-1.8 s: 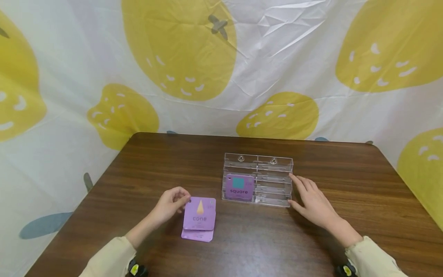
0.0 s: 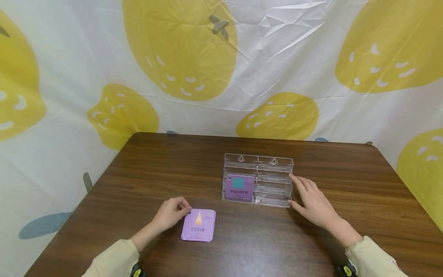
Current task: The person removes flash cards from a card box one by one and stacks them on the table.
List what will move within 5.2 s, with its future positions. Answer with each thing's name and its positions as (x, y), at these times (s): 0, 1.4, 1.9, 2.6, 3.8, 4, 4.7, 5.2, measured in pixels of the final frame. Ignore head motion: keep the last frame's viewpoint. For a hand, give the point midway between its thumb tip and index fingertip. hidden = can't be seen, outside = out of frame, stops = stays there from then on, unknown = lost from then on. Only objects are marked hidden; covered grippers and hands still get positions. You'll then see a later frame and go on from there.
left hand: (195, 205) (202, 194) (217, 191) (228, 179) (234, 180) (235, 180) (234, 174) (232, 170)

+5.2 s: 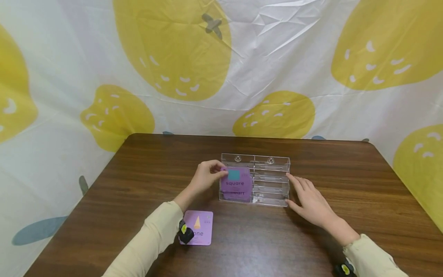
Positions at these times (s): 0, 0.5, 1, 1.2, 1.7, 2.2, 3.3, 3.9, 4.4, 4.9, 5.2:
purple square flash card: (235, 180) (234, 177) (231, 178) (226, 179) (213, 183) (204, 189) (195, 219) (196, 222) (196, 224) stops
left hand: (229, 170) (227, 167) (223, 168) (219, 169) (207, 173) (198, 179) (193, 202) (194, 205) (195, 208) stops

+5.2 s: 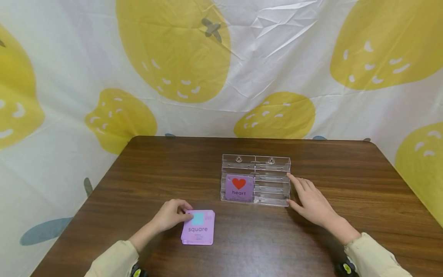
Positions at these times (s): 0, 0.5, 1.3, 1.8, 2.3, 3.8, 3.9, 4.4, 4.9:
left hand: (197, 209) (195, 207) (208, 197) (222, 185) (230, 176) (234, 179) (234, 179) (231, 172) (230, 169)

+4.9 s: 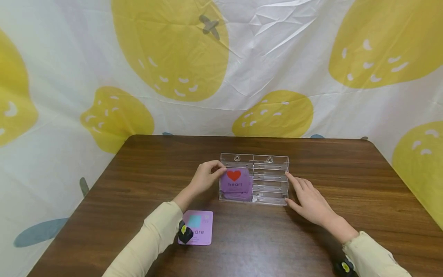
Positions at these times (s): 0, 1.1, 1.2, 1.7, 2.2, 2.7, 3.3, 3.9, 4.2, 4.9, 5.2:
purple heart flash card: (235, 181) (225, 180) (223, 182) (217, 190) (213, 200) (206, 209) (197, 219) (197, 223) stops
left hand: (228, 168) (218, 168) (216, 169) (211, 177) (208, 185) (202, 192) (196, 199) (195, 203) stops

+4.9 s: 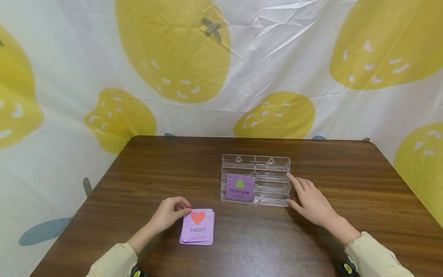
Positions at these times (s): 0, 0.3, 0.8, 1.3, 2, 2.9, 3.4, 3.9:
left hand: (196, 205) (197, 205) (197, 206) (199, 204) (214, 194) (229, 184) (230, 177) (233, 177)

